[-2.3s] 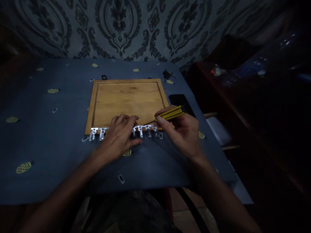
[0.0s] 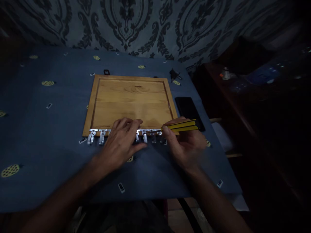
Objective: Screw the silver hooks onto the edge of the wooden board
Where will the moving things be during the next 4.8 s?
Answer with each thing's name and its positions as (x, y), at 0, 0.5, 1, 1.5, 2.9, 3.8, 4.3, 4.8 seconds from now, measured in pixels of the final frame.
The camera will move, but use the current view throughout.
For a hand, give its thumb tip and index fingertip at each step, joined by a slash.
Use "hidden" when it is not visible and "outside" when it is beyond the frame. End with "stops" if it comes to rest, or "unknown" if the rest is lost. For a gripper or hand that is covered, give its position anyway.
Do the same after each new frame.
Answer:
yellow and black screwdriver: (175, 128) (170, 131) (174, 131) (169, 127) (166, 126) (155, 125) (152, 123) (156, 127)
left hand: (144, 143)/(143, 124) (146, 142)/(145, 126) (145, 142)/(144, 126) (145, 141)/(144, 127) (144, 142)/(144, 128) (136, 142)/(138, 124) (136, 141)/(138, 126) (131, 143)/(129, 116)
right hand: (161, 127)/(164, 130) (157, 130)/(160, 132) (159, 130)/(161, 131) (153, 124)/(158, 129) (162, 124)/(164, 124) (151, 123)/(152, 123) (143, 121)/(151, 127) (153, 124)/(156, 124)

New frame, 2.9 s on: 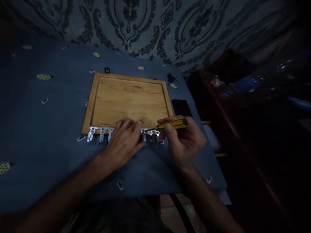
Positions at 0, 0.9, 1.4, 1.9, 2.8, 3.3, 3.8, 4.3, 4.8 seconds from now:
yellow and black screwdriver: (168, 126) (158, 124) (155, 122) (160, 126) (148, 123) (143, 118) (159, 122) (154, 124) (148, 125)
left hand: (143, 141)/(145, 127) (136, 140)/(139, 123) (135, 140)/(139, 124) (132, 141)/(130, 115) (129, 142)/(133, 123) stops
right hand: (165, 123)/(166, 123) (155, 122)/(155, 122) (146, 119)/(154, 126) (157, 123)/(159, 123) (141, 121)/(143, 122) (136, 120)/(138, 122) (151, 121)/(153, 118) (147, 122)/(150, 122) (140, 126)/(143, 124)

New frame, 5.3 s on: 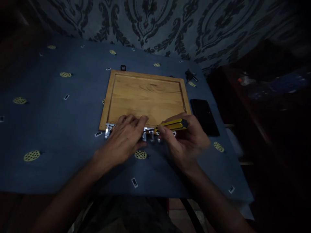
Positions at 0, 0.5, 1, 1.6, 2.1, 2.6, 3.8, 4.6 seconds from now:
yellow and black screwdriver: (169, 126) (165, 124) (165, 123) (183, 122) (164, 121) (157, 120) (175, 123) (169, 124)
left hand: (142, 139)/(148, 124) (142, 140)/(149, 123) (143, 139)/(148, 124) (139, 143)/(143, 123) (134, 142)/(137, 123) (134, 140)/(137, 122) stops
right hand: (156, 124)/(164, 127) (159, 126)/(159, 125) (152, 124)/(165, 133) (178, 119)/(181, 118) (160, 121)/(164, 116) (152, 121)/(154, 118) (167, 119)/(172, 122) (159, 124)/(163, 124)

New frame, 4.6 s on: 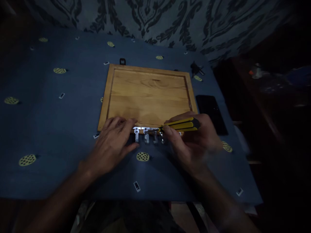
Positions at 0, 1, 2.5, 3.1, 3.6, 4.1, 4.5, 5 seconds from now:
yellow and black screwdriver: (176, 126) (166, 124) (143, 119) (157, 122) (138, 117) (130, 121) (140, 125) (141, 123)
left hand: (135, 141)/(137, 124) (128, 142)/(129, 120) (125, 139)/(128, 121) (124, 144)/(121, 117) (119, 141)/(118, 118) stops
right hand: (163, 126)/(169, 127) (156, 122)/(163, 122) (131, 122)/(137, 124) (140, 121)/(145, 119) (129, 119)/(131, 118) (118, 122)/(125, 123) (128, 123)/(132, 121) (131, 125)/(132, 123)

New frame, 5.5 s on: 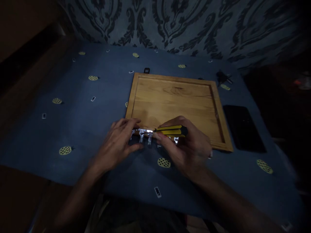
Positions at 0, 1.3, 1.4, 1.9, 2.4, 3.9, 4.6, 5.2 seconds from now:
yellow and black screwdriver: (168, 131) (154, 124) (153, 125) (150, 121) (148, 120) (148, 125) (141, 123) (156, 120)
left hand: (140, 144)/(141, 122) (132, 142)/(134, 122) (131, 141)/(133, 122) (134, 142)/(133, 122) stops
right hand: (153, 131)/(160, 130) (145, 123)/(151, 125) (142, 124)/(149, 125) (142, 122)/(140, 119) (143, 124)/(142, 122) (139, 128)/(146, 129) (132, 127)/(140, 134) (143, 120)/(151, 127)

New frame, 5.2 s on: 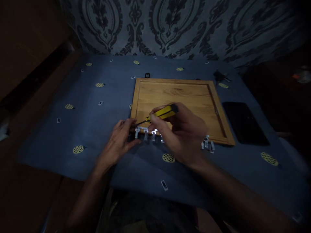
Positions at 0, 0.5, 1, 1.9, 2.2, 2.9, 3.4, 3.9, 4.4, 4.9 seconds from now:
yellow and black screwdriver: (158, 115) (156, 116) (151, 118) (150, 115) (171, 109) (158, 118) (145, 115) (149, 114) (143, 119) (192, 113)
right hand: (148, 116)/(155, 122) (150, 117)/(153, 120) (144, 120)/(148, 122) (143, 117)/(151, 123) (156, 112)/(162, 114) (148, 121)/(152, 122) (137, 122)/(146, 125) (143, 119)/(146, 125) (135, 122)/(147, 129) (178, 112)/(182, 113)

